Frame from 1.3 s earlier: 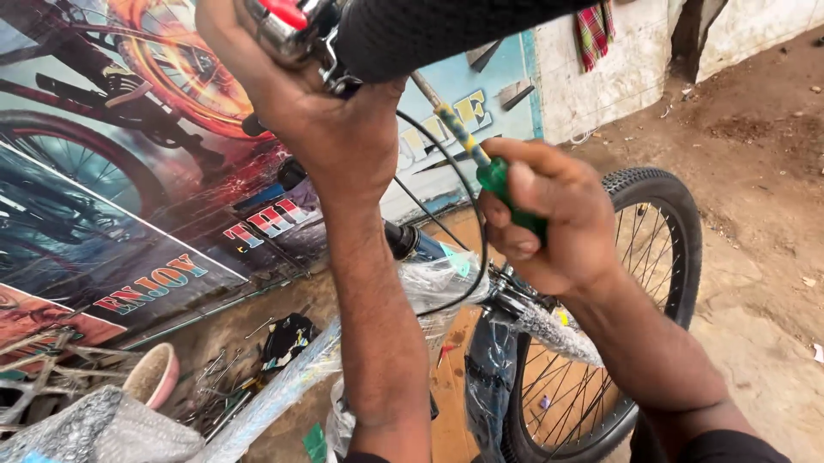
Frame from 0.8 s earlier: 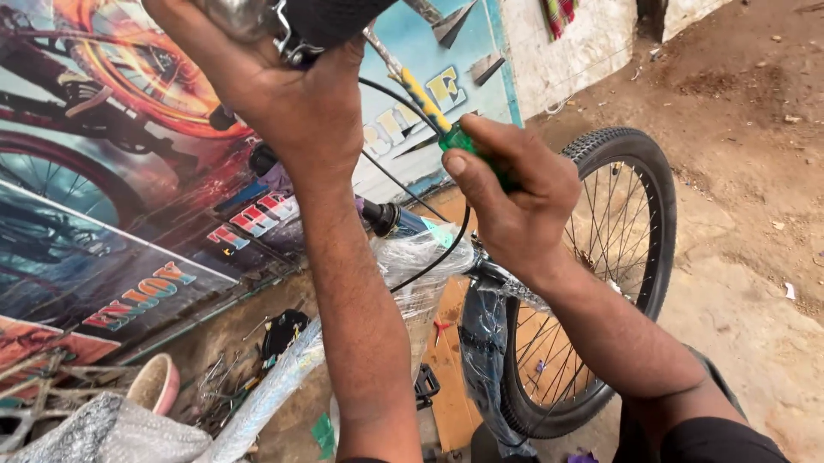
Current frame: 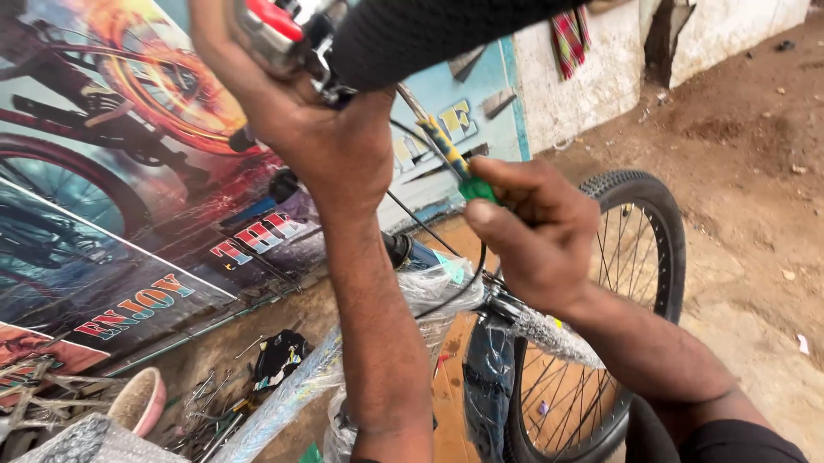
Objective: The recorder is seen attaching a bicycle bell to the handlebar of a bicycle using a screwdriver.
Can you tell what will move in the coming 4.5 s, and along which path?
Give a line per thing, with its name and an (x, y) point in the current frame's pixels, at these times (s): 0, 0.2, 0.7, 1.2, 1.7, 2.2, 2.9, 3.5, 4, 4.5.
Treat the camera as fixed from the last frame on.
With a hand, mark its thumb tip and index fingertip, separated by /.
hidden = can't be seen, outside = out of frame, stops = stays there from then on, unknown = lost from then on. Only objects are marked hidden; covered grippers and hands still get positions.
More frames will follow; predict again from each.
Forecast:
green-handled screwdriver: (462, 172) (467, 169) (445, 167) (434, 172) (447, 170) (443, 166) (440, 164) (440, 171) (457, 195) (574, 275)
chrome bicycle bell with red lever: (277, 28) (285, 31) (324, 40) (309, 37) (322, 28) (312, 23) (301, 34) (312, 12) (279, 22) hidden
left hand: (397, 43)/(239, 4) (396, 42)/outside (405, 46)/(316, 4) (407, 54)/(302, 6) (405, 65)/outside (402, 58)/outside (386, 67)/outside (400, 70)/outside (318, 87)/outside unknown
right hand: (482, 205)/(483, 169) (513, 175)/(473, 155) (442, 205)/(467, 166) (440, 197)/(454, 172) (461, 211)/(463, 174) (444, 199)/(458, 161) (457, 195)/(451, 171) (466, 211)/(462, 178) (501, 213)/(464, 201) (592, 295)/(585, 268)

